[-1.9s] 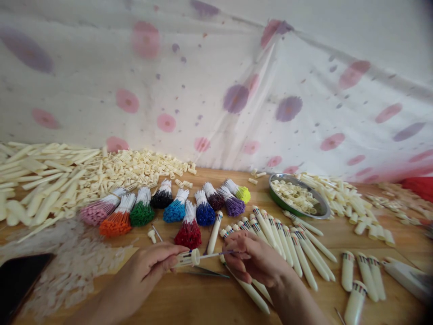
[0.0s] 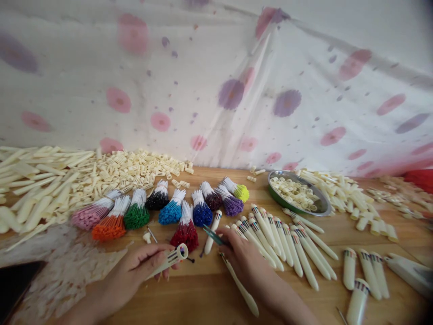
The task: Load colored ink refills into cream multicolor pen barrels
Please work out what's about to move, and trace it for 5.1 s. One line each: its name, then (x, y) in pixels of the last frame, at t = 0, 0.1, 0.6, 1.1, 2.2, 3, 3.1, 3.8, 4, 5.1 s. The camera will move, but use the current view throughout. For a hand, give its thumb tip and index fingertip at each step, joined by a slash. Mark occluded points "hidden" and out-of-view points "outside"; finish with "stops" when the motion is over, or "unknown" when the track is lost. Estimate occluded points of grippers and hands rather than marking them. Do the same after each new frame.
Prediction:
cream multicolor pen barrel: (168, 262) (168, 265) (172, 272) (176, 272) (170, 251) (166, 247) (166, 246) (170, 249) (171, 252) (176, 278)
teal metal tweezers: (215, 237) (215, 238) (213, 264) (203, 267) (194, 264) (201, 272) stops
yellow ink refill: hidden hidden hidden hidden hidden hidden hidden (243, 200) (245, 216) (211, 273)
left hand: (171, 252)/(177, 262) (172, 252)/(179, 259) (176, 261)/(186, 263) (178, 263)/(186, 261) (171, 248)/(177, 236) (165, 244)/(174, 232) (165, 244)/(174, 231) (167, 249)/(175, 235) (166, 250)/(176, 241) (170, 271)/(185, 267)
right hand: (223, 246)/(213, 237) (224, 246)/(213, 237) (212, 262)/(207, 262) (210, 265)/(207, 273) (200, 270)/(203, 267) (236, 195)/(237, 191) (237, 196)/(237, 192) (251, 202)/(259, 207) (253, 221)/(256, 236) (228, 268)/(240, 271)

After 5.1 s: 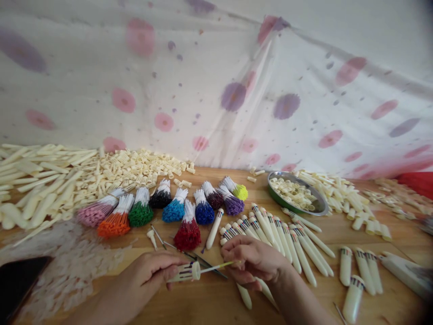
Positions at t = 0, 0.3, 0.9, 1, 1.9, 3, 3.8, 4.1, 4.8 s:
cream multicolor pen barrel: (181, 273) (182, 274) (181, 271) (179, 268) (169, 278) (178, 279) stops
teal metal tweezers: (208, 265) (208, 265) (208, 265) (208, 265) (217, 254) (209, 271) (214, 281) stops
yellow ink refill: (215, 267) (216, 268) (203, 267) (200, 263) (196, 261) hidden (198, 287) (198, 286) (195, 285)
left hand: (176, 265)/(189, 262) (179, 266)/(191, 264) (178, 263)/(191, 260) (176, 260)/(186, 257) (179, 261)/(181, 280) (184, 270)/(191, 276) (183, 290)/(195, 278) (183, 286)/(194, 273) (185, 287)/(194, 274)
right hand: (232, 262)/(243, 265) (232, 264)/(243, 267) (207, 248)/(212, 271) (198, 270)/(210, 261) (238, 261)/(222, 250) (230, 279)/(215, 273) (244, 287)/(223, 277) (250, 286)/(228, 276) (249, 289)/(227, 276)

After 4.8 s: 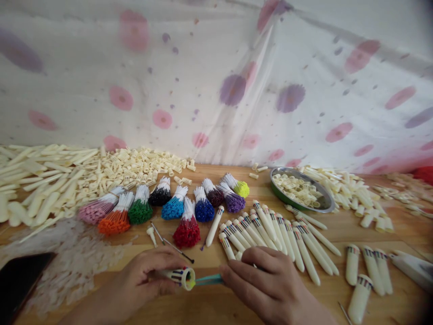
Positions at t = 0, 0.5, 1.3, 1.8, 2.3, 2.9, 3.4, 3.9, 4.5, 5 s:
cream multicolor pen barrel: (176, 276) (180, 282) (181, 284) (175, 278) (178, 281) (181, 280) (185, 272) (177, 256) (163, 256) (89, 208)
teal metal tweezers: (210, 280) (208, 282) (207, 280) (207, 284) (206, 286) (206, 287) (214, 278) (210, 256) (201, 262) (202, 272)
left hand: (181, 285)/(191, 272) (182, 285)/(194, 272) (180, 284)/(198, 280) (183, 293)/(189, 277) (182, 289)/(189, 277) (183, 281)/(194, 276) (188, 279)/(197, 267) (183, 264)/(187, 249) (172, 258)/(161, 257) (103, 209)/(94, 203)
right hand: (243, 290)/(222, 275) (233, 295)/(217, 282) (227, 279)/(215, 282) (232, 287)/(217, 273) (218, 284)/(213, 290) (221, 287)/(221, 303) (224, 277)/(225, 291) (219, 254)/(225, 267) (207, 269)/(211, 269) (212, 245)/(211, 252)

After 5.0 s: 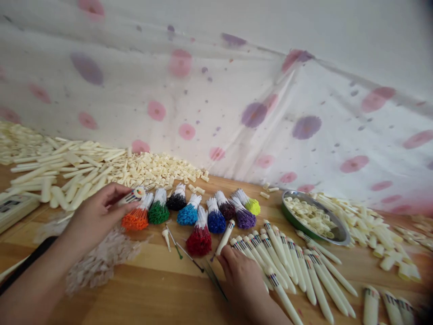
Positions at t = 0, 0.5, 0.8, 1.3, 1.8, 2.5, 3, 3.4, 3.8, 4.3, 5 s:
cream multicolor pen barrel: (129, 200) (138, 234) (142, 252) (156, 272) (158, 274) (161, 276) (160, 278) (161, 279) (161, 278) (163, 279) (175, 259)
cream pen plunger cap: (166, 237) (166, 237) (170, 245) (183, 270) (168, 284) (168, 279) (171, 274) (172, 276) (175, 269) (180, 272) (192, 252)
left hand: (139, 203)/(132, 196) (145, 236)/(145, 226) (148, 256)/(153, 245) (157, 274)/(165, 265) (164, 279)/(168, 272) (164, 284)/(168, 272) (168, 286)/(170, 278) (169, 287)/(170, 279) (171, 286)/(170, 279) (170, 284)/(179, 279) (162, 263)/(172, 257)
right hand: (222, 256)/(221, 264) (188, 238)/(189, 243) (166, 234)/(167, 232) (189, 280)/(184, 262) (176, 289)/(163, 275) (174, 284)/(162, 275) (174, 282)/(166, 266) (178, 280)/(165, 268) (174, 280)/(174, 265) (185, 259)/(188, 278) (195, 239)/(200, 258)

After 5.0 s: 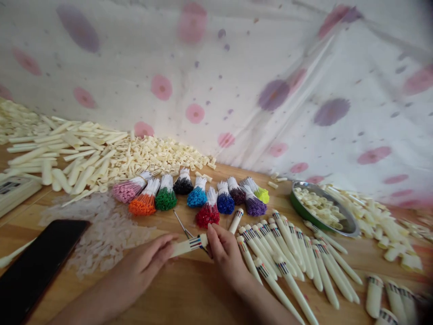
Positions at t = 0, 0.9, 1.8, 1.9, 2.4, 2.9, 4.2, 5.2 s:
cream multicolor pen barrel: (187, 246) (188, 254) (189, 255) (191, 258) (190, 261) (195, 264) (194, 260) (189, 255)
cream pen plunger cap: (204, 239) (208, 236) (198, 221) (199, 222) (197, 223) (206, 233) (205, 225) (197, 223)
left hand: (174, 250)/(182, 243) (181, 250)/(179, 278) (192, 258)/(196, 261) (192, 262)/(195, 247) (189, 263)/(197, 241) (192, 271)/(199, 257) (192, 262)/(199, 277) (187, 258)/(193, 276)
right hand: (207, 227)/(212, 246) (209, 227)/(213, 241) (211, 224)/(189, 233) (205, 228)/(179, 240) (197, 237)/(181, 240) (211, 217)/(200, 251) (217, 214)/(186, 237) (199, 234)/(183, 230)

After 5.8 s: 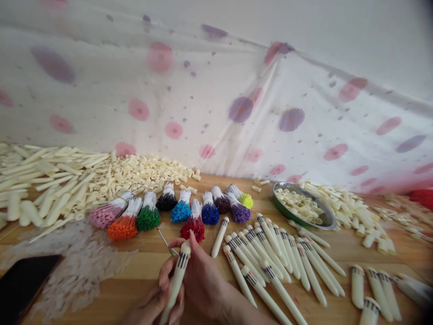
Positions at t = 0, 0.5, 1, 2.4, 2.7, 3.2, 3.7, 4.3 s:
cream pen plunger cap: (186, 248) (177, 241) (186, 247) hidden hidden hidden hidden hidden
assembled cream multicolor pen: (220, 237) (220, 237) (220, 237) (220, 237) (220, 237) (236, 238) (244, 230) (239, 235)
assembled cream multicolor pen: (239, 279) (239, 279) (239, 279) (239, 279) (239, 279) (260, 292) hidden hidden
right hand: (191, 232)/(169, 247) (176, 253)/(167, 244) (192, 230)/(167, 247) (258, 213)/(257, 204) (238, 233)/(240, 217) (242, 260)/(231, 248) (247, 239)/(242, 237) (183, 249)/(191, 261)

